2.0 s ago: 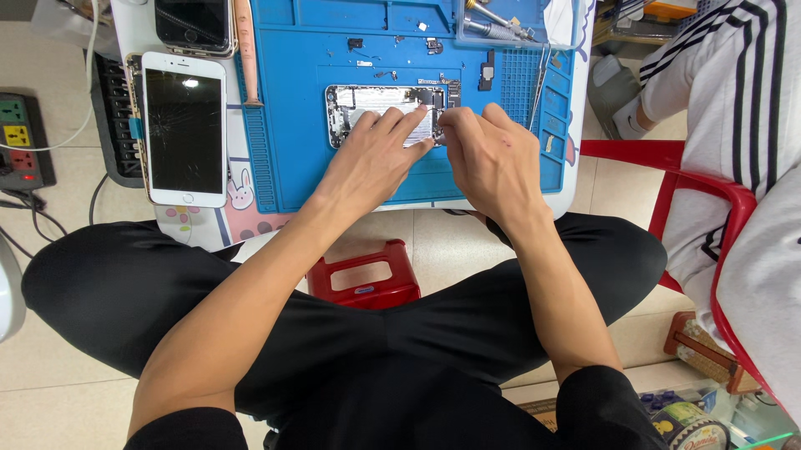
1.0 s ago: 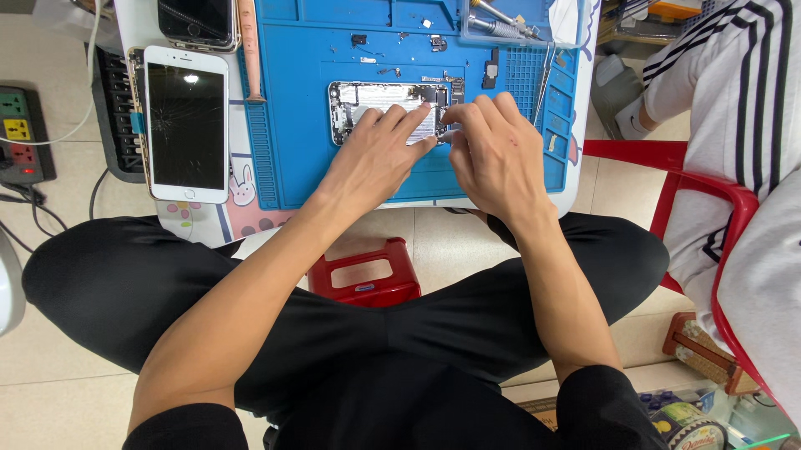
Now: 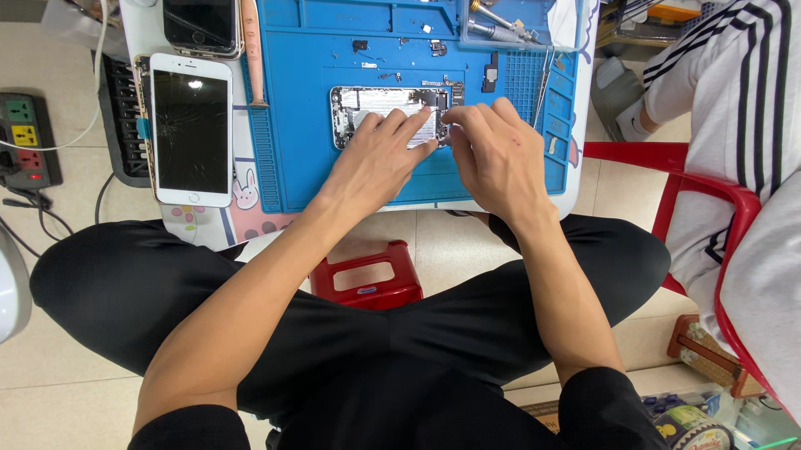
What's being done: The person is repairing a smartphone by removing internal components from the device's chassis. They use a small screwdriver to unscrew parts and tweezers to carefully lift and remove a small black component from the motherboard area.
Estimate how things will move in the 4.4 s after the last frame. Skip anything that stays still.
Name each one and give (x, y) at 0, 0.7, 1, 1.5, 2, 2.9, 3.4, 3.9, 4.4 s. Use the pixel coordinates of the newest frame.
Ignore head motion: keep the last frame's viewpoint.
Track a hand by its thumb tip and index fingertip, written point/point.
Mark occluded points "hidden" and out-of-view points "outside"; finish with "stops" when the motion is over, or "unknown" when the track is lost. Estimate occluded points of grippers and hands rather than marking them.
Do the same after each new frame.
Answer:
small silver screwdriver: (449, 130) (457, 127) (457, 126) (456, 126) (458, 126) (465, 118) (538, 85) (550, 3) (526, 18)
left hand: (408, 160)/(426, 148) (408, 160)/(429, 145) (409, 160)/(429, 146) (408, 161)/(429, 145) (407, 162)/(431, 145) (409, 160)/(426, 143) (405, 158)/(440, 136) (404, 156)/(433, 135) (402, 154)/(432, 138)
right hand: (459, 125)/(446, 122) (457, 123)/(448, 119) (459, 127)/(446, 118) (452, 124)/(447, 117) (468, 124)/(456, 117) (474, 121)/(458, 110) (559, 71)/(550, 57) (571, 1)/outside (543, 21)/(539, 10)

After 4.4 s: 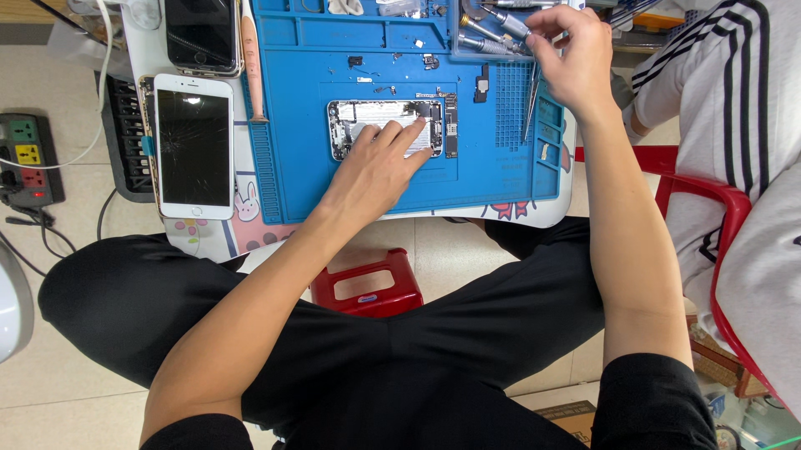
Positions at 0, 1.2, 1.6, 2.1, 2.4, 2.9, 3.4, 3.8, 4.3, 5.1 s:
metal tweezers: (529, 103) (527, 117) (527, 154) (484, 166) (493, 165) (495, 150) (488, 164) (477, 154) (470, 156) (467, 159)
right hand: (531, 34)/(527, 23) (561, 103)/(539, 93) (509, 137)/(496, 133) (456, 161)/(463, 155) (467, 148)/(458, 141) (501, 139)/(475, 147) (474, 171)/(474, 166) (455, 150)/(458, 150) (454, 156)/(453, 150) (451, 157)/(449, 154)

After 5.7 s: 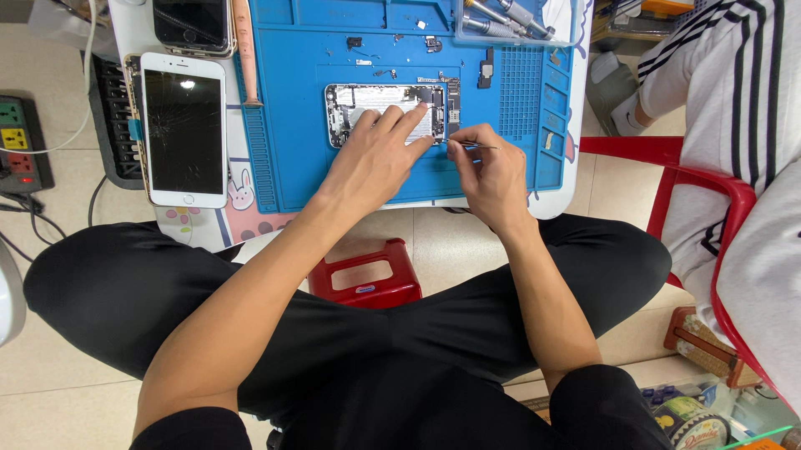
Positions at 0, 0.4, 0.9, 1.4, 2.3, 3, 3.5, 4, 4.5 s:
metal tweezers: (471, 144) (471, 144) (471, 144) (474, 144) (476, 142) (490, 137) (499, 136) (507, 135) (505, 174)
left hand: (406, 155)/(422, 143) (406, 154)/(423, 142) (407, 155)/(424, 142) (406, 154)/(424, 142) (406, 155)/(425, 138) (417, 148)/(424, 135) (433, 141)/(435, 145) (432, 137)/(435, 145) (437, 138)/(443, 142)
right hand: (454, 145)/(451, 141) (455, 144)/(452, 141) (454, 143)/(452, 140) (455, 141)/(453, 140) (456, 139)/(452, 138) (464, 135)/(460, 137) (474, 134)/(467, 139) (484, 130)/(477, 136) (467, 150)/(462, 151)

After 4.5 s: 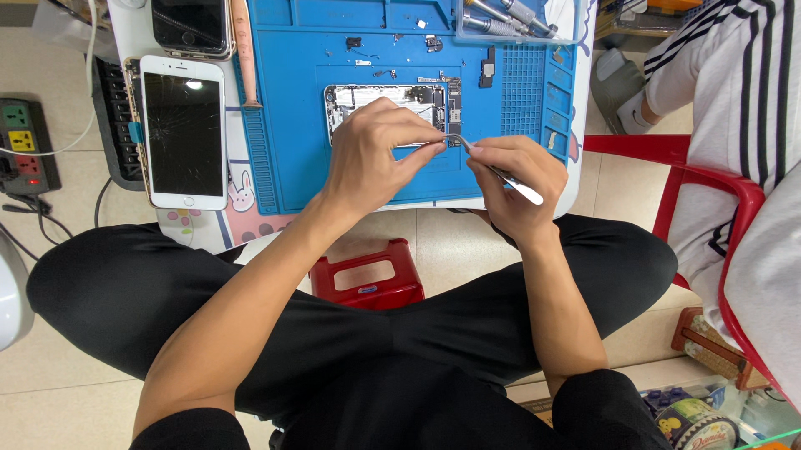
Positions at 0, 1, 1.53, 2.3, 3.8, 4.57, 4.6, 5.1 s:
metal tweezers: (506, 176) (500, 175) (450, 166) (387, 167) (478, 85) (461, 109) (462, 109) (464, 116)
tiny metal bracket: (447, 140) (447, 138) (388, 176) (388, 176) (388, 176) hidden hidden hidden
left hand: (436, 139)/(443, 144) (438, 139)/(448, 139) (375, 118)/(381, 98) (344, 109)/(358, 115) (363, 127)/(374, 109) (404, 133)/(428, 99) stops
right hand: (467, 152)/(461, 152) (468, 152)/(459, 155) (423, 164)/(424, 163) (361, 175)/(360, 169) (475, 102)/(458, 96) (433, 139)/(441, 108) stops

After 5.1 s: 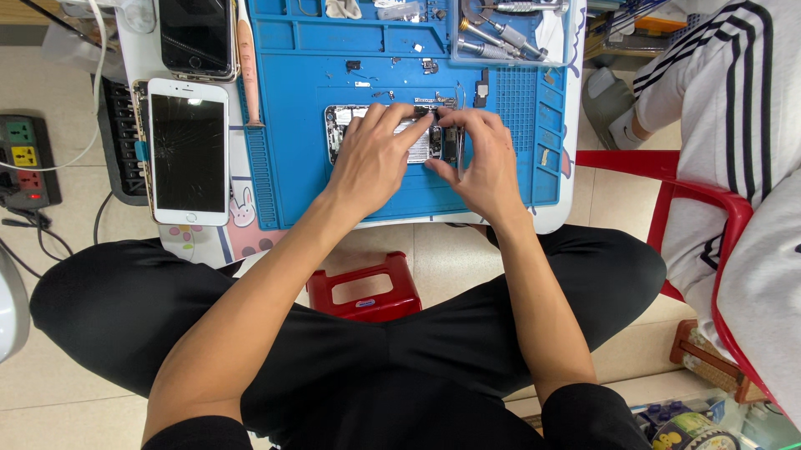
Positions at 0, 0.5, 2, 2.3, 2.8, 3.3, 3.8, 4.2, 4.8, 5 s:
metal tweezers: (459, 135) (459, 133) (462, 134) (461, 136) (461, 144) (458, 170) (452, 173) (452, 172) (477, 150) (474, 156)
left hand: (399, 148)/(428, 123) (399, 149)/(429, 120) (400, 151)/(425, 124) (400, 151)/(424, 126) (400, 152)/(422, 126) (401, 152)/(421, 126) (401, 152)/(422, 125) (402, 153)/(423, 126) (414, 158)/(422, 108) (426, 156)/(426, 102)
right hand: (430, 163)/(440, 127) (429, 162)/(439, 127) (441, 152)/(441, 127) (439, 151)/(441, 129) (438, 151)/(441, 128) (441, 151)/(442, 152) (438, 146)/(438, 162) (439, 145)/(437, 159) (443, 129)/(459, 130) (435, 138)/(452, 136)

